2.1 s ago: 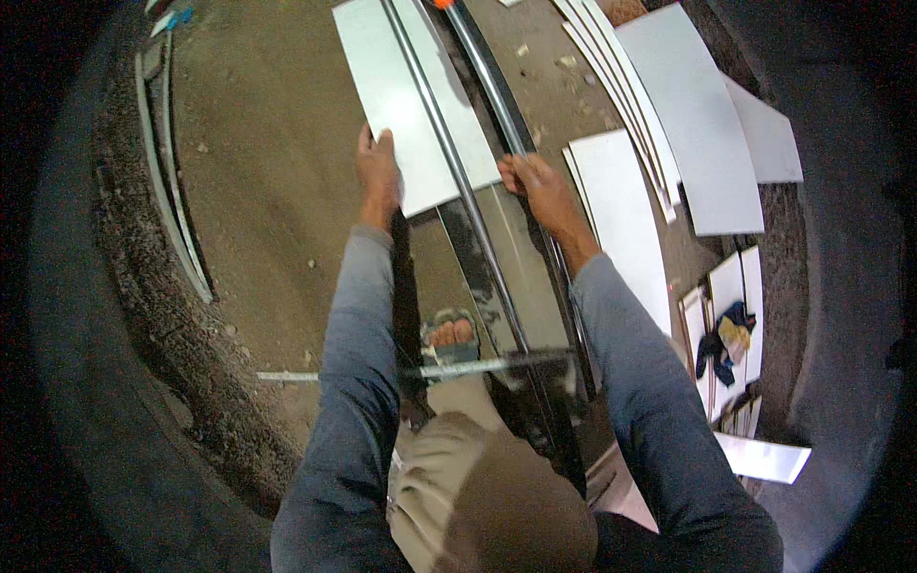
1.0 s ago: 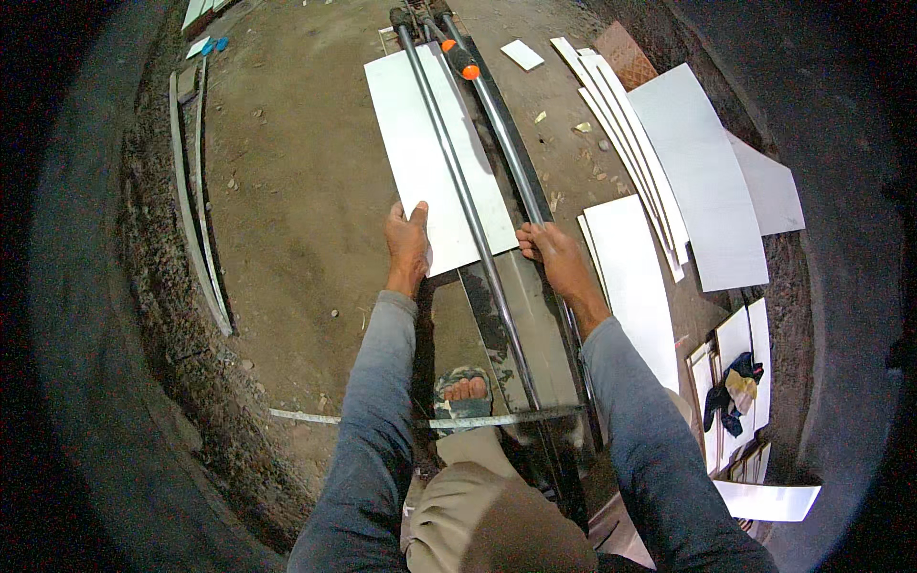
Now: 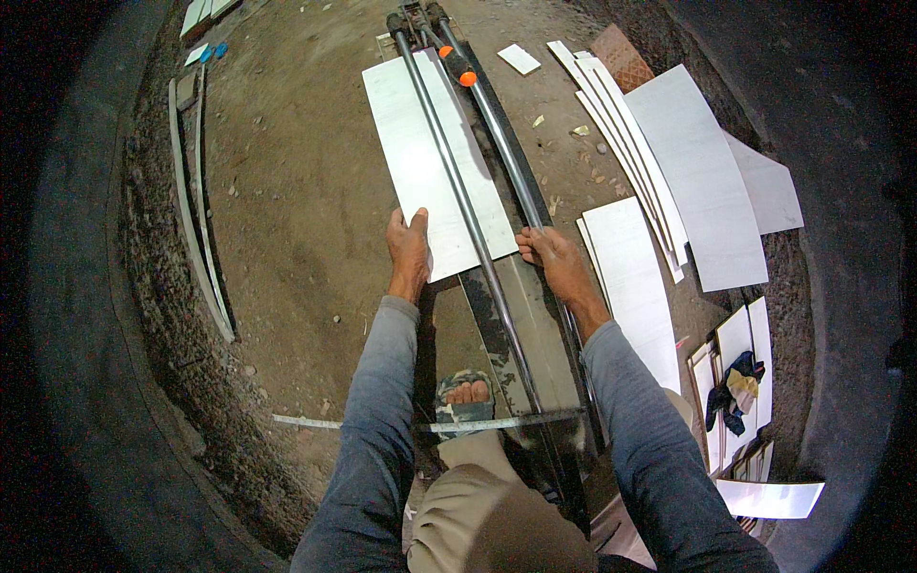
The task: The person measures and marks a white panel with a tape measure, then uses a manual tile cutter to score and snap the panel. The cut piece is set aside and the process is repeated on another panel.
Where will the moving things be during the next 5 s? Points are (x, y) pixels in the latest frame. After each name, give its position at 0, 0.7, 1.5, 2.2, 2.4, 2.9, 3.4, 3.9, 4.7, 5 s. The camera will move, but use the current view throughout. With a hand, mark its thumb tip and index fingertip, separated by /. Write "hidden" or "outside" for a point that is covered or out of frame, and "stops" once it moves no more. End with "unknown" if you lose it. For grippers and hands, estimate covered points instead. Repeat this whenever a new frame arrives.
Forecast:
tile cutter slider handle with orange and black grip: (457, 66) (457, 66) (540, 232) (573, 358) (572, 360) (572, 368) (564, 344) (532, 239) (473, 82) (472, 84)
left hand: (423, 208)/(422, 202) (422, 213)/(424, 209) (437, 122)/(427, 109) (513, 154)/(500, 148) (507, 167)/(501, 158) (490, 186)/(494, 171) (469, 181)/(461, 162) (479, 321)/(473, 302) (388, 374)/(391, 363) (392, 367)/(396, 357)
right hand: (535, 229)/(523, 235) (487, 68)/(473, 87) (546, 232)/(538, 222) (571, 371)/(578, 344) (569, 374)/(575, 348) (566, 378)/(574, 351) (556, 351)/(564, 328) (524, 241)/(532, 220) (459, 76)/(460, 68) (459, 77)/(460, 69)

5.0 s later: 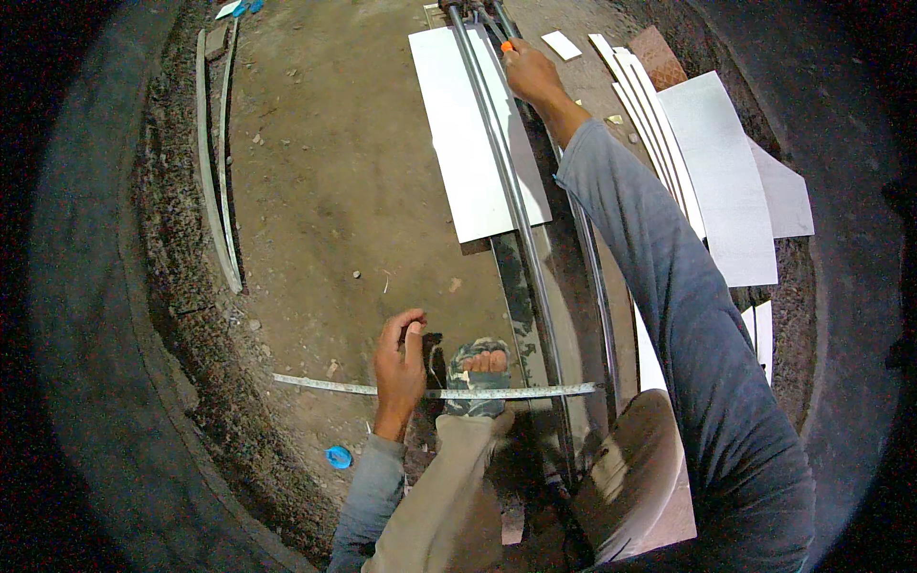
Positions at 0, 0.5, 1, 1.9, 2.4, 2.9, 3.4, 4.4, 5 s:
white rectangular tile: (477, 132) (477, 132) (484, 142) (488, 142) (488, 139) (489, 140) (490, 129) (473, 106) (473, 107)
tile cutter slider handle with orange and black grip: (517, 60) (558, 165) (596, 338) (595, 352) (596, 354) (592, 354) (577, 294) (509, 78) (521, 51)
left hand: (415, 325)/(419, 316) (466, 297)/(463, 283) (484, 221)/(457, 225) (486, 222)/(465, 228) (483, 221)/(466, 226) (486, 223)/(463, 228) (490, 225)/(472, 232) (494, 237)/(471, 244) (499, 237)/(483, 249)
right hand: (510, 50)/(510, 44) (552, 158)/(554, 138) (592, 336)/(598, 301) (593, 349)/(598, 315) (592, 353)/(598, 320) (587, 353)/(594, 321) (572, 288)/(578, 261) (500, 68)/(508, 58) (510, 38)/(507, 46)

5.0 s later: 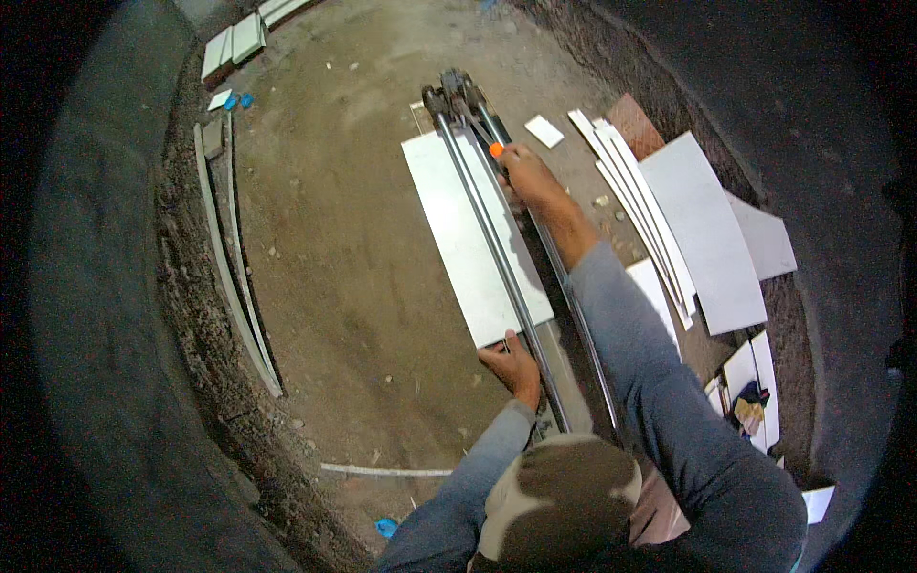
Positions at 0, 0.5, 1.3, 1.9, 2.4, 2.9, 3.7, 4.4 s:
tile cutter slider handle with orange and black grip: (510, 163) (494, 99) (505, 138) (503, 149) (503, 159) (502, 164) (501, 165) (498, 171)
right hand: (499, 154)/(497, 158) (485, 85)/(477, 91) (500, 127)/(491, 128) (487, 141)/(494, 163) (485, 155)/(505, 162) (485, 159)/(503, 167) (486, 160)/(499, 169) (484, 164)/(498, 174)

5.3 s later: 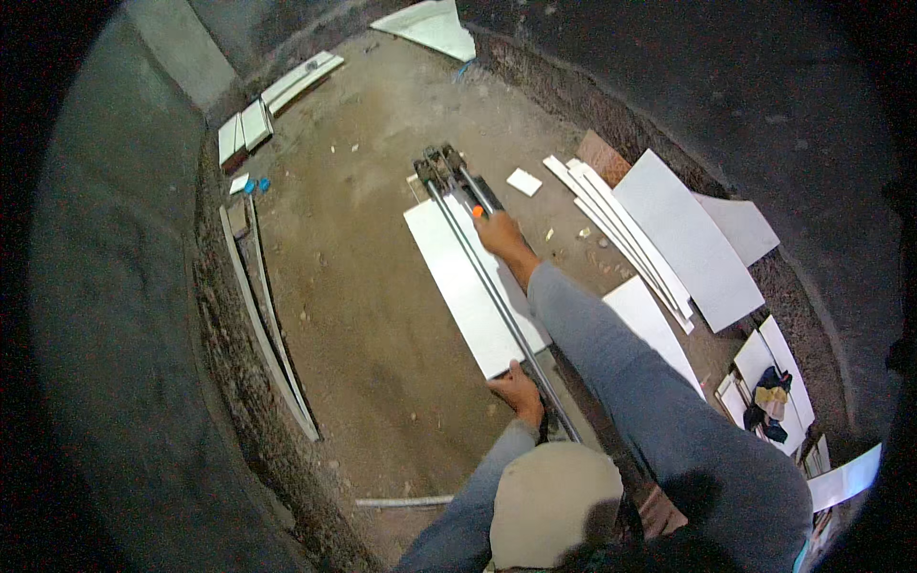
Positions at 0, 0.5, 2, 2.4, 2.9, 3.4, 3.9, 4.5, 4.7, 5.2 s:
white rectangular tile: (474, 282) (478, 279) (460, 367) (411, 348) (469, 319) (508, 285) (518, 269) (512, 262) stops
left hand: (511, 358)/(495, 366) (478, 340)/(484, 342) (408, 403)/(409, 411) (381, 355)/(387, 364) (430, 321)/(443, 329) (471, 287)/(483, 292) (486, 281)/(486, 277) (488, 281)/(485, 277) (488, 279)/(484, 274) (491, 279)/(482, 265)
right hand: (472, 217)/(489, 222) (473, 188)/(482, 208) (514, 333)/(513, 305) (575, 346)/(575, 337) (581, 325)/(572, 329) (555, 291)/(547, 298) (562, 272)/(563, 269) (559, 263)/(559, 258) stops

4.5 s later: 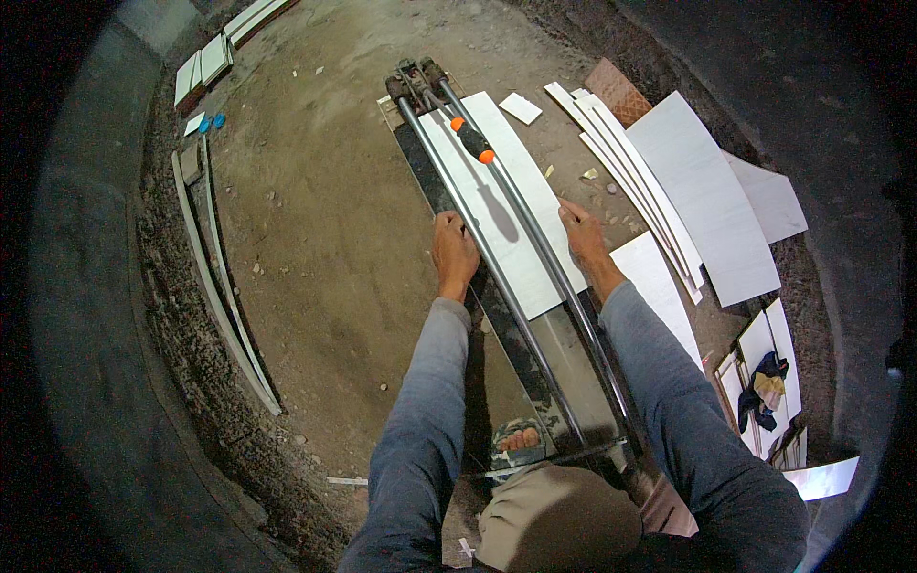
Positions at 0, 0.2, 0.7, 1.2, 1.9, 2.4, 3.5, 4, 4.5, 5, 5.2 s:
left hand: (472, 224)/(468, 219) (472, 221)/(468, 215) (476, 222)/(466, 204) stops
right hand: (559, 207)/(558, 200) (559, 208)/(558, 201) (561, 208)/(558, 199) (561, 207)/(561, 199) (561, 208)/(560, 200) (555, 193)/(560, 181) (464, 120)/(459, 134) (451, 134)/(465, 159) (454, 145)/(466, 163) stops

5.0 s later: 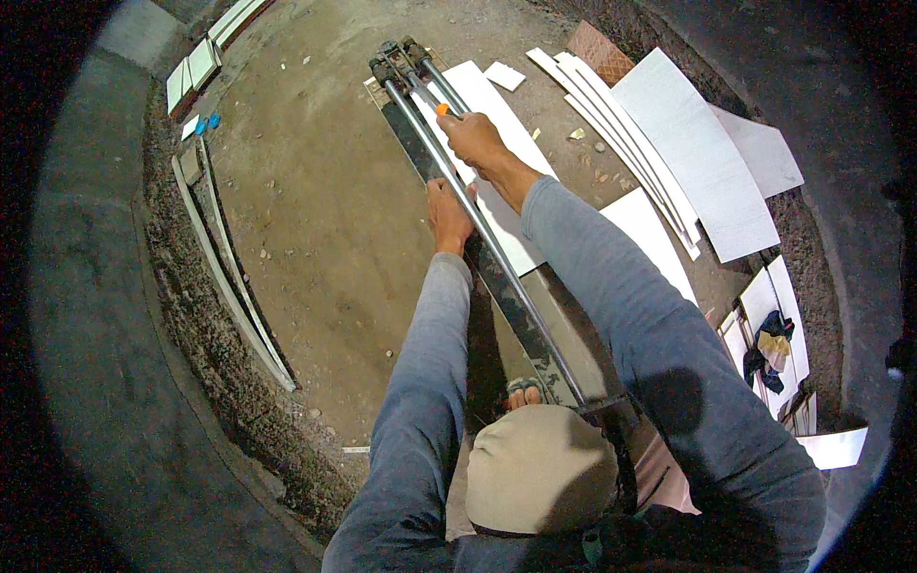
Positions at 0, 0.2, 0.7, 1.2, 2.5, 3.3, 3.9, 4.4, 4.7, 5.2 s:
white rectangular tile: (484, 168) (486, 167) (495, 165) (497, 161) (658, 220) (712, 185) (707, 178) stops
tile cutter slider handle with orange and black grip: (457, 126) (457, 127) (451, 104) (449, 113) stops
small white tile shard: hidden hidden hidden hidden (413, 96) (413, 96) (413, 96) (413, 96) (419, 76) (429, 43)
left hand: (474, 188)/(455, 176) (473, 189)/(453, 174) (475, 188)/(452, 170) (474, 191)/(454, 174) (450, 181)/(451, 184) (453, 179)/(450, 185) (459, 183)/(456, 183) (411, 119)/(397, 110) (450, 138)/(444, 112) (447, 127)/(436, 101)
right hand: (442, 119)/(453, 137) (440, 121)/(452, 137) (431, 98)/(445, 122) (514, 125)/(534, 124) (706, 232)/(708, 242) (748, 216)/(755, 229) (747, 227)/(760, 210) (580, 247)/(591, 240) (582, 252)/(595, 244) (545, 262)/(562, 250)

